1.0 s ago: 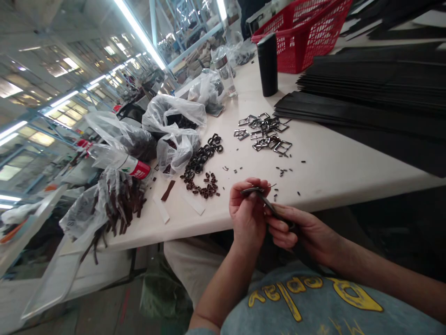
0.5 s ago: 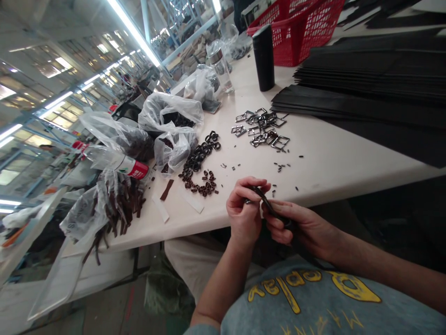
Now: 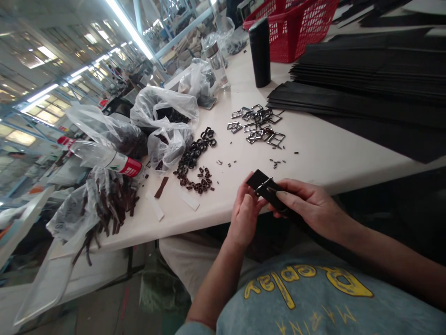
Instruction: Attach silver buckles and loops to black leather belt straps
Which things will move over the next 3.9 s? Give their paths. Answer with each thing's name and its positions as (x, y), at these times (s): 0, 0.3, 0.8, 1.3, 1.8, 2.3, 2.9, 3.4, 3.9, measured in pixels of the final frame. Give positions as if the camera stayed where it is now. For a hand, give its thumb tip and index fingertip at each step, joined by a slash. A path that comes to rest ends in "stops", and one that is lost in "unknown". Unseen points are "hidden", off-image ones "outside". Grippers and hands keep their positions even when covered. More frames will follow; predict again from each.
black leather belt strap: (280, 201) (275, 200) (266, 213) (266, 219) (270, 228) (271, 213) (278, 214) (279, 215) (280, 217)
silver belt buckle: (263, 185) (266, 193) (259, 206) (253, 209) (256, 211) (265, 199) (267, 201) (266, 204) (265, 206)
left hand: (251, 191)/(255, 177) (257, 193)/(262, 190) (257, 199)/(257, 190) (254, 198)/(254, 191) (260, 203)/(258, 196) (260, 204)/(258, 197) (262, 199)/(260, 198) (262, 200)/(256, 199) (262, 199)/(263, 193)
right hand: (272, 195)/(266, 194) (273, 201)/(267, 204) (266, 210)/(259, 213) (263, 215)/(254, 220) (254, 223)/(255, 224) (256, 211)/(265, 220) (264, 212)/(263, 215) (261, 207)/(263, 212) (264, 207)/(272, 222)

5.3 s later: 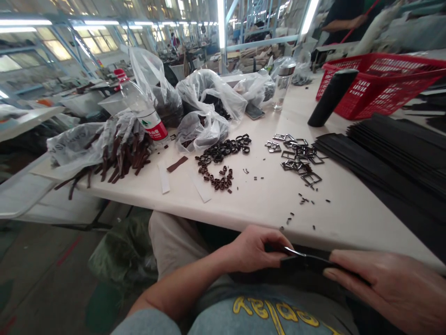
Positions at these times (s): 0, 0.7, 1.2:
black leather belt strap: (317, 260) (272, 185) (285, 181)
silver belt buckle: (295, 254) (278, 214) (290, 217)
left hand: (296, 262)/(297, 258) (281, 220)/(281, 224) (296, 224)/(293, 226)

